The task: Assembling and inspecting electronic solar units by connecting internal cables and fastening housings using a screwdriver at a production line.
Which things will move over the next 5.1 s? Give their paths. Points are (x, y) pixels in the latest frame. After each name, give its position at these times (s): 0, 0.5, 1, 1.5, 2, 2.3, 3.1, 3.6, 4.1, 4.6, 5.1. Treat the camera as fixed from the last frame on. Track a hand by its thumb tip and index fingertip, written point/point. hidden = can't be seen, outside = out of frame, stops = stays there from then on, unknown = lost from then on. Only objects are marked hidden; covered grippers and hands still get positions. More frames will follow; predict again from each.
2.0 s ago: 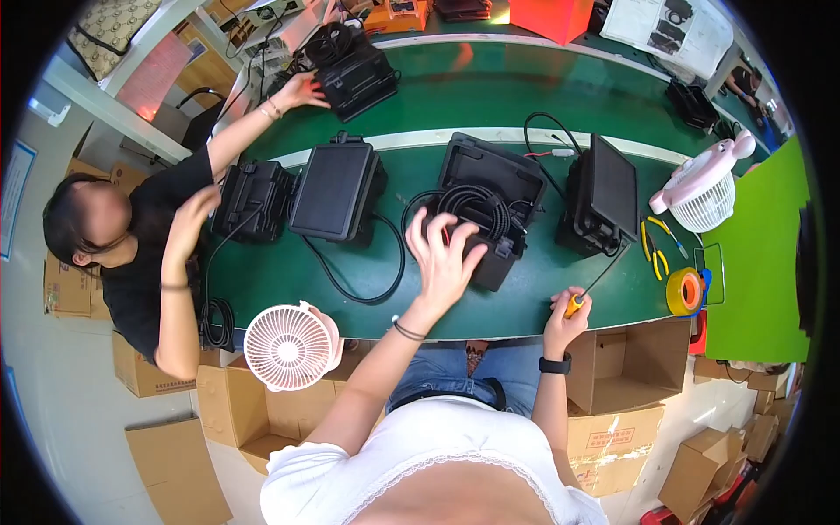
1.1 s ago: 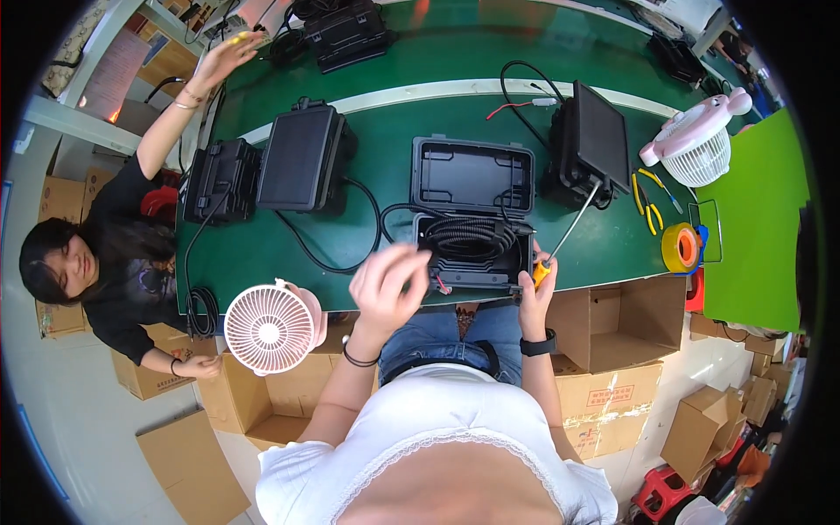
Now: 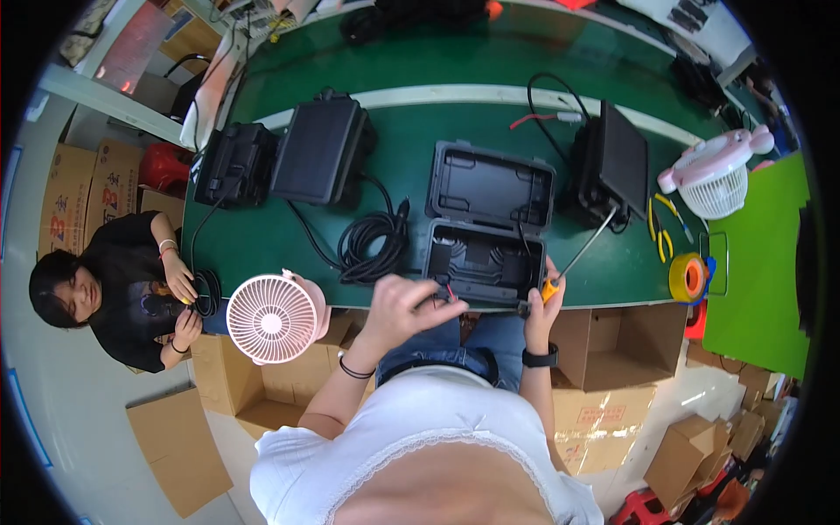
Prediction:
yellow-handled screwdriver: (571, 264) (563, 236) (561, 229) (562, 231) (564, 232) (565, 229) (549, 200) (539, 190) (546, 203) (563, 235) (566, 246)
left hand: (436, 306)/(459, 300) (439, 295)/(465, 284) (436, 298)/(453, 290) (431, 295)/(447, 289) (432, 293)/(454, 286) (432, 293)/(450, 286) (436, 282)/(454, 277) (437, 277)/(456, 274) (435, 212)/(443, 189) (500, 278)/(488, 240) (442, 284)/(421, 273)
right hand: (530, 287)/(545, 270) (533, 256)/(538, 257) (533, 252)/(539, 250) (535, 252)/(538, 249) (538, 250)/(539, 245) (538, 249)/(539, 244) (531, 231)/(534, 230) (529, 223)/(535, 224) (531, 237)/(535, 234) (531, 262)/(536, 261) (532, 272)/(541, 271)

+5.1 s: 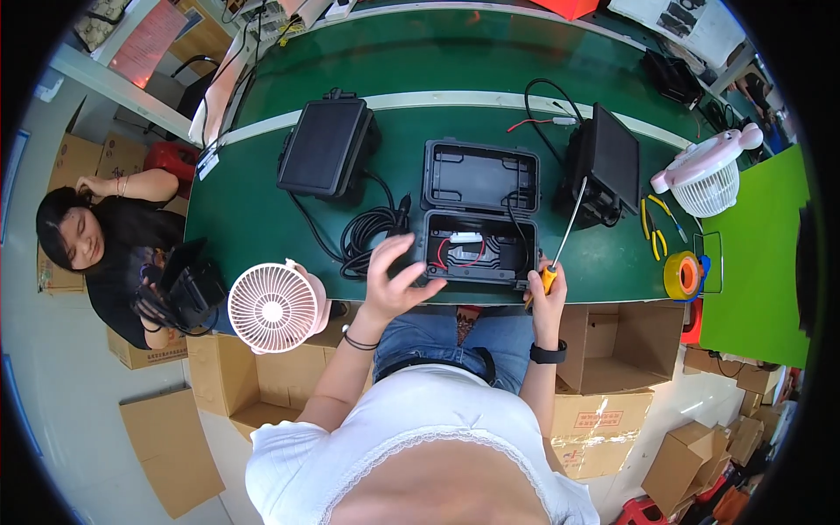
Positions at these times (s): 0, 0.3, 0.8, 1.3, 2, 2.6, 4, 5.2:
black solar unit with hinged case: (479, 214) (479, 214) (472, 221) (470, 233) (470, 209) (469, 202) (474, 202) (475, 197)
yellow-handled screwdriver: (562, 244) (562, 245) (565, 240) (527, 156) (577, 205) (557, 184) (541, 187) (546, 206)
left hand: (442, 277)/(422, 263) (445, 272)/(438, 253) (479, 293)/(470, 270) (462, 295)/(467, 288) (472, 258)/(472, 229) (441, 236)/(417, 220) (431, 233)/(417, 209) (434, 190)/(412, 161)
right hand: (529, 270)/(538, 269) (529, 274)/(537, 271) (530, 273)/(552, 266) (520, 195)/(538, 184) (534, 230)/(556, 243) (529, 208)/(545, 219) (504, 232)/(540, 223) (508, 223)/(536, 223)

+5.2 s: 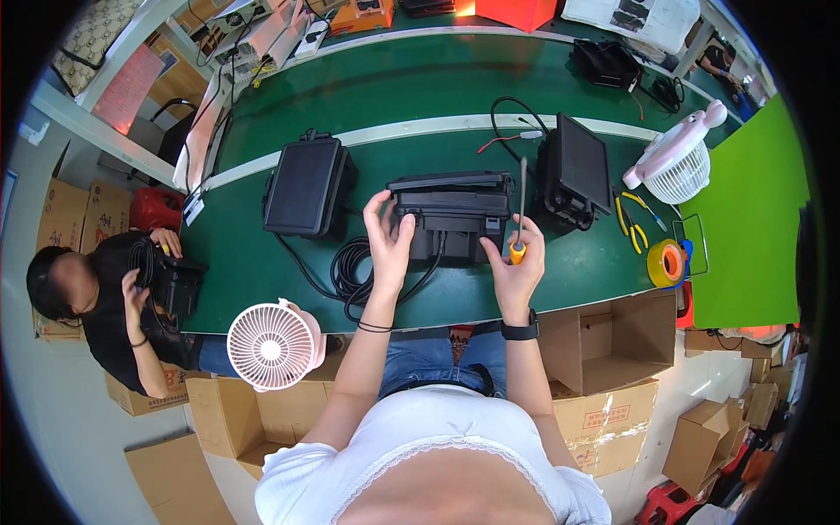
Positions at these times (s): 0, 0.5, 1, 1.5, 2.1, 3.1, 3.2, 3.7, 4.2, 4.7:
black solar unit with hinged case: (450, 219) (450, 214) (449, 213) (450, 205) (446, 194) (448, 189) stops
yellow-handled screwdriver: (521, 218) (527, 196) (517, 193) (523, 187) (507, 248) (472, 249) (472, 249) (476, 254) (465, 260) (459, 254)
left hand: (412, 217)/(389, 192) (409, 214)/(383, 184) (404, 213)/(380, 183) (411, 205)/(384, 176) (418, 202)/(408, 176) (437, 169)/(440, 161) (438, 170)/(441, 162) (438, 171)/(440, 165) (432, 166)/(435, 163) (431, 169)/(431, 162)
right hand: (486, 240)/(513, 236) (488, 228)/(506, 231) (484, 225)/(509, 223) (488, 213)/(509, 220) (503, 280)/(511, 265) (486, 290)/(489, 264) (486, 290)/(489, 264) (487, 289)/(490, 263) (476, 296)/(476, 268) (470, 297)/(476, 271)

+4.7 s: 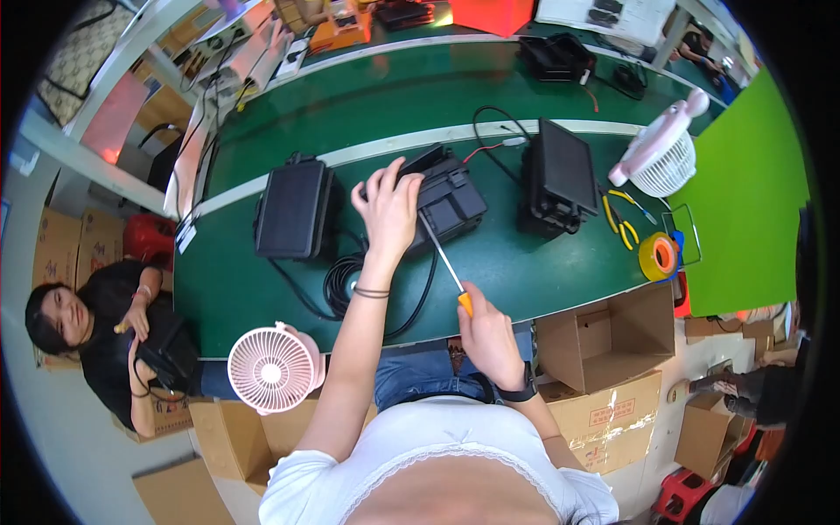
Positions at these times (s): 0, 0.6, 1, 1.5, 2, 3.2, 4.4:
black solar unit with hinged case: (433, 201) (438, 206) (443, 245) (435, 268) (428, 279) (420, 287) (431, 277)
yellow-handled screwdriver: (449, 268) (458, 283) (530, 271) (541, 249) (544, 247) (525, 308) (552, 267)
left hand: (415, 184)/(414, 178) (428, 203)/(425, 191) (442, 273)/(449, 271) (428, 315)/(430, 327) (437, 331)/(417, 334) (401, 331)/(383, 307) (415, 321)/(398, 303)
right hand: (463, 309)/(466, 283) (471, 324)/(470, 300) (519, 301)/(530, 292) (506, 266)/(520, 265) (498, 271)/(519, 268) (466, 306)/(498, 303) (486, 297)/(520, 287)

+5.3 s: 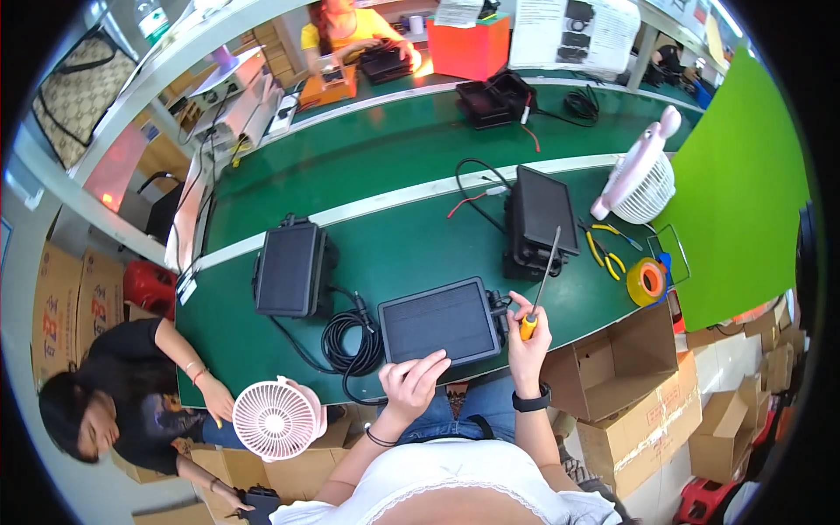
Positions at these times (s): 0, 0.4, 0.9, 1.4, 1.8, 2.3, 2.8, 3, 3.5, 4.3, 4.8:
yellow-handled screwdriver: (541, 290) (542, 299) (527, 295) (522, 291) (580, 346) (550, 369) (550, 367) (559, 367) (589, 367) (581, 361) (568, 349)
left hand: (436, 367)/(446, 361) (438, 368)/(452, 359) (427, 362)/(435, 362) (419, 360)/(429, 359) (416, 352)/(423, 353) (411, 351)/(418, 350) (413, 350)/(420, 349) (414, 351)/(420, 350) (415, 351)/(421, 352) (409, 351)/(418, 351) (414, 356)/(419, 352)
right hand: (508, 312)/(517, 319) (502, 320)/(517, 315) (493, 321)/(506, 316) (489, 321)/(502, 316) (569, 340)/(563, 339) (560, 354)/(557, 358) (562, 354)/(558, 358) (570, 354)/(565, 358) (591, 354)/(583, 357) (582, 348)/(574, 351) (561, 339)/(559, 336)

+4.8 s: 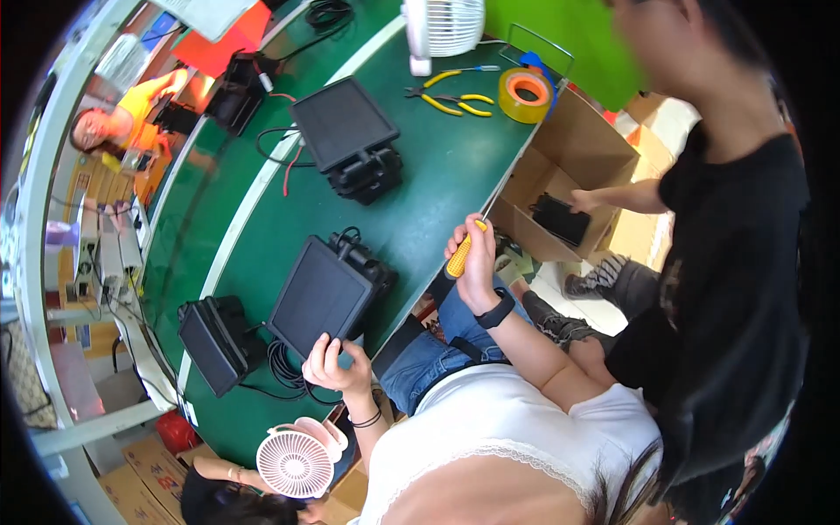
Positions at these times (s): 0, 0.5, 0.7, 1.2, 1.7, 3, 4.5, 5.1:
black solar unit with hinged case: (327, 294) (328, 296) (337, 289) (369, 290) (362, 296) (326, 290) stops
yellow-handled screwdriver: (478, 226) (438, 166) (439, 173) stops
left hand: (340, 339)/(332, 338) (351, 328)/(280, 328) (360, 326)/(297, 325) (385, 332)/(314, 342) (381, 340)/(308, 346) (340, 318)/(285, 322) stops
right hand: (471, 217)/(468, 215) (436, 197)/(435, 165) (444, 189)/(436, 167) (468, 213)/(441, 193) (446, 225)/(421, 211) (388, 256)/(374, 240) (393, 260)/(381, 243) (394, 260)/(382, 243)

